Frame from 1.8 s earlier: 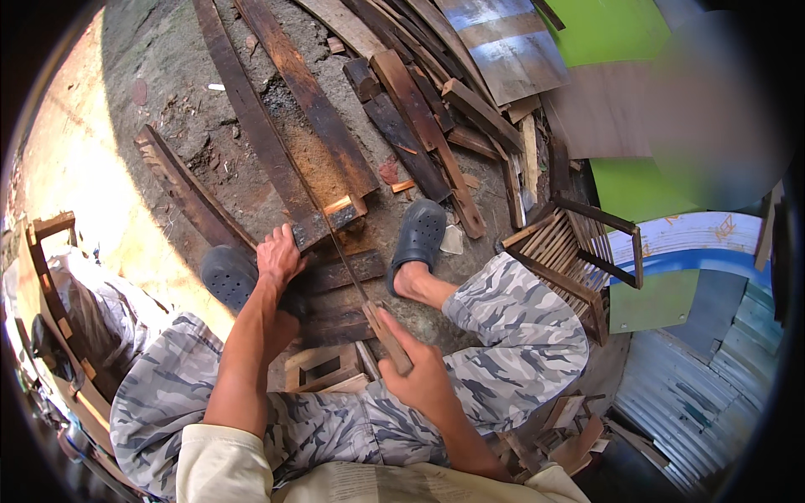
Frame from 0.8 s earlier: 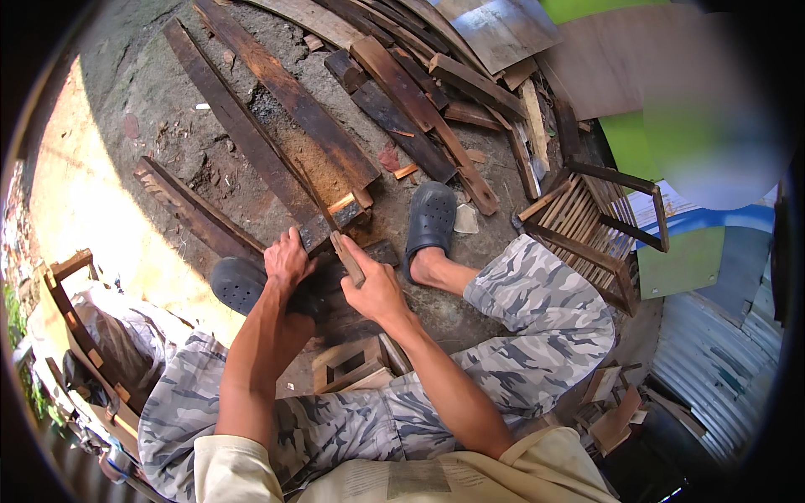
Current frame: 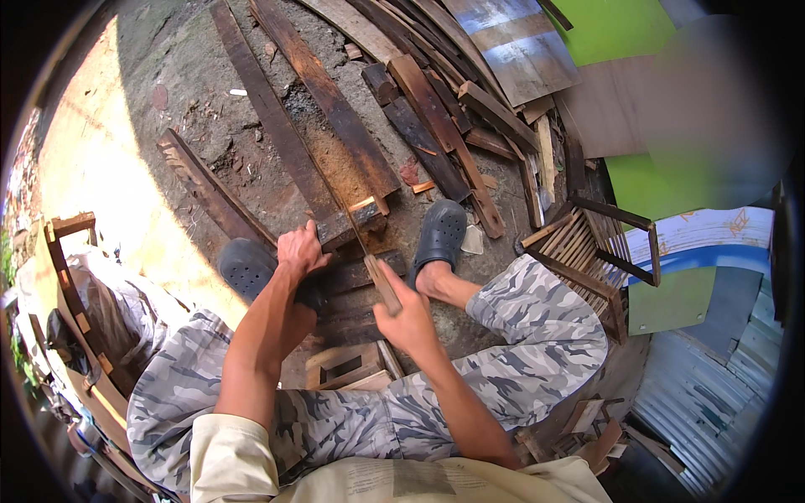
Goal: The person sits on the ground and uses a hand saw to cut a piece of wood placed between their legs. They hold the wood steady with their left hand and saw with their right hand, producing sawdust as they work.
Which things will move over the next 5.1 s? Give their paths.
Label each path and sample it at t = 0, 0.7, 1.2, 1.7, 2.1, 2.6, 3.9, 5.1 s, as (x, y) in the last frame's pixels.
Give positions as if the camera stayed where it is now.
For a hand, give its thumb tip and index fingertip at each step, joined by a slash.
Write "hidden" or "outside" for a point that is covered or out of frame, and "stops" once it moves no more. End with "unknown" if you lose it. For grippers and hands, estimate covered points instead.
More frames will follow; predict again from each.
hand saw with wooden handle: (357, 235) (373, 280) (386, 291) (385, 285) (386, 288) (373, 261) (361, 227) (359, 253)
right hand: (385, 310)/(386, 266) (400, 343)/(400, 297) (415, 362)/(414, 318) (411, 347)/(412, 304) (414, 350)/(414, 307) (400, 329)/(404, 290) (377, 309)/(386, 271) (382, 326)/(390, 286)

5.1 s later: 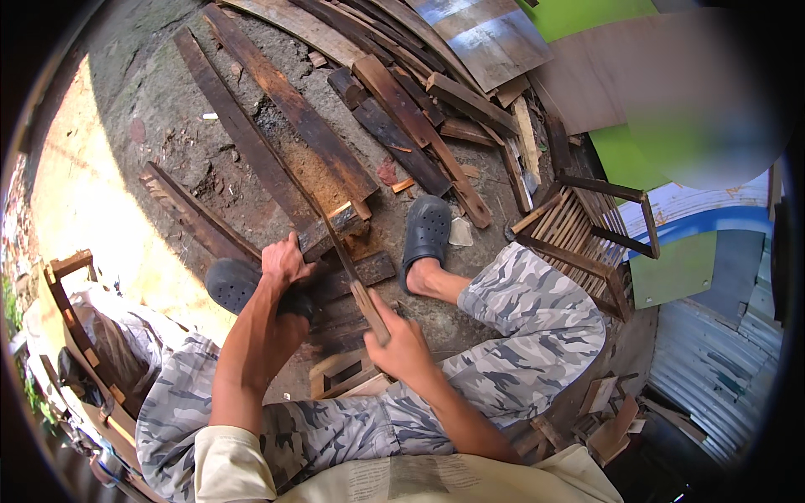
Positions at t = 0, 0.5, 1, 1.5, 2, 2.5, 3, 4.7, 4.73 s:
hand saw with wooden handle: (343, 260) (340, 232) (341, 231) (347, 257) (367, 301) (371, 303) (364, 287) (364, 292) (375, 303)
right hand: (373, 331)/(378, 290) (365, 312)/(373, 272) (368, 305)/(376, 271) (376, 328)/(382, 291) (386, 370)/(395, 323) (396, 381)/(399, 339) (389, 354)/(393, 314) (384, 337)/(388, 302) (394, 353)/(399, 317)

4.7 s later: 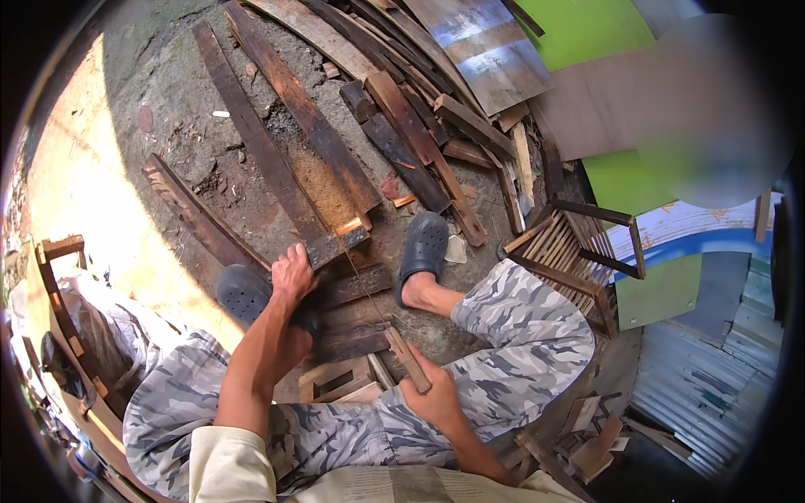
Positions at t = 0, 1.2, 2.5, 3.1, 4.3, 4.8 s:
hand saw with wooden handle: (376, 307) (342, 232) (361, 264) (363, 277) (490, 272) (438, 279)
short dark wood piece with a pale notch: (330, 245) (334, 239) (321, 236) (321, 250) (330, 274) (330, 274)
left hand: (318, 274)/(300, 252) (321, 271)/(304, 248) (319, 237)/(296, 233) (312, 239)/(299, 232) (381, 300)/(381, 268) (369, 316)/(383, 290)
right hand: (393, 357)/(398, 322) (366, 297)/(373, 268) (382, 330)/(389, 293) (388, 329)/(390, 292) (482, 345)/(498, 311) (453, 349)/(467, 310)

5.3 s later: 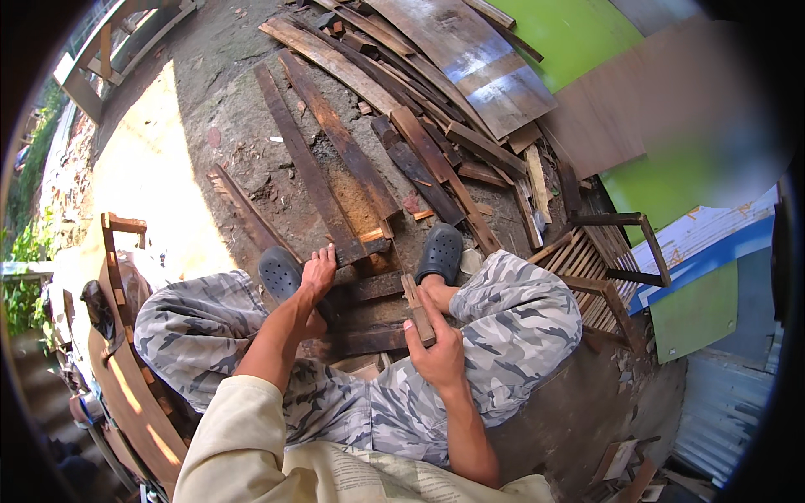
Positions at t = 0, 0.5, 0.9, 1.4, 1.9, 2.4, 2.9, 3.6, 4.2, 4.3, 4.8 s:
hand saw with wooden handle: (402, 264) (394, 270) (379, 273) (359, 273) (351, 240) (353, 256) (360, 267) (358, 256) (347, 232) (347, 238) (353, 254)
short dark wood piece with a pale notch: (346, 253) (343, 241) (344, 238) (336, 236) (332, 230) (332, 235) (344, 237) (335, 233) (328, 229) (328, 230) (334, 236)
left hand: (328, 269)/(329, 245) (331, 253)/(330, 239) (339, 233)/(333, 245) (340, 234)/(336, 249) (340, 234)/(336, 249) (339, 239)/(335, 250) (338, 238)/(333, 249) (326, 228)/(322, 244) (336, 235)/(330, 245) (336, 237)/(330, 245) (340, 252)/(332, 255)
right hand: (410, 324)/(422, 290) (404, 328)/(414, 293) (395, 329)/(404, 295) (363, 334)/(383, 297) (362, 284)/(370, 252) (365, 305)/(373, 270) (364, 322)/(373, 278) (371, 312)/(375, 276) (359, 270)/(364, 242) (363, 282)/(365, 250) (367, 303)/(370, 263)

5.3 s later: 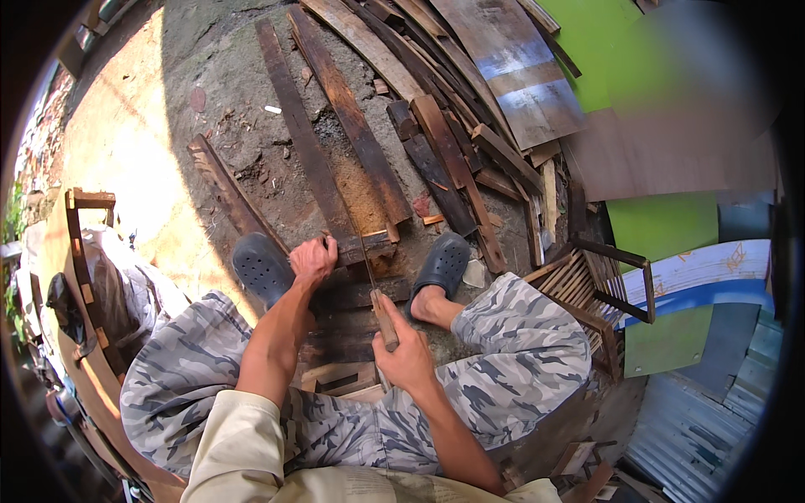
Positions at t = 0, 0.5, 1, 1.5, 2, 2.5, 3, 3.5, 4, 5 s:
hand saw with wooden handle: (371, 275) (366, 253) (368, 290) (375, 305) (377, 298) (374, 286) (366, 254) (361, 256) (371, 296) (366, 256)
right hand: (377, 336)/(387, 291) (367, 316)/(376, 279) (372, 349)/(383, 306) (375, 368)/(389, 321) (373, 369)/(391, 318) (383, 361)/(402, 311) (387, 308)/(393, 273) (376, 318)/(382, 278) (384, 352)/(386, 305) (385, 320)/(388, 277)

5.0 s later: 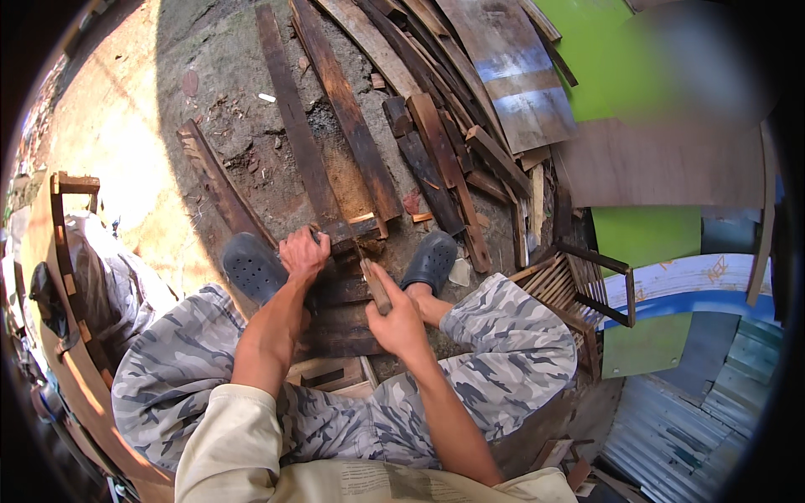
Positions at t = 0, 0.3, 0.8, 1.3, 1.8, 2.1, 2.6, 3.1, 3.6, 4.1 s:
hand saw with wooden handle: (358, 251) (374, 294) (368, 271) (365, 245) (369, 264) (368, 264) (362, 250) (369, 296) (370, 294) (365, 251)
right hand: (376, 315)/(380, 273) (392, 357)/(395, 310) (378, 331)/(386, 284) (364, 312)/(378, 270) (365, 334)/(382, 286) (364, 329)/(377, 279) (358, 325)/(373, 275) (366, 366)/(376, 314) (360, 357)/(381, 302) (360, 327)/(375, 280)

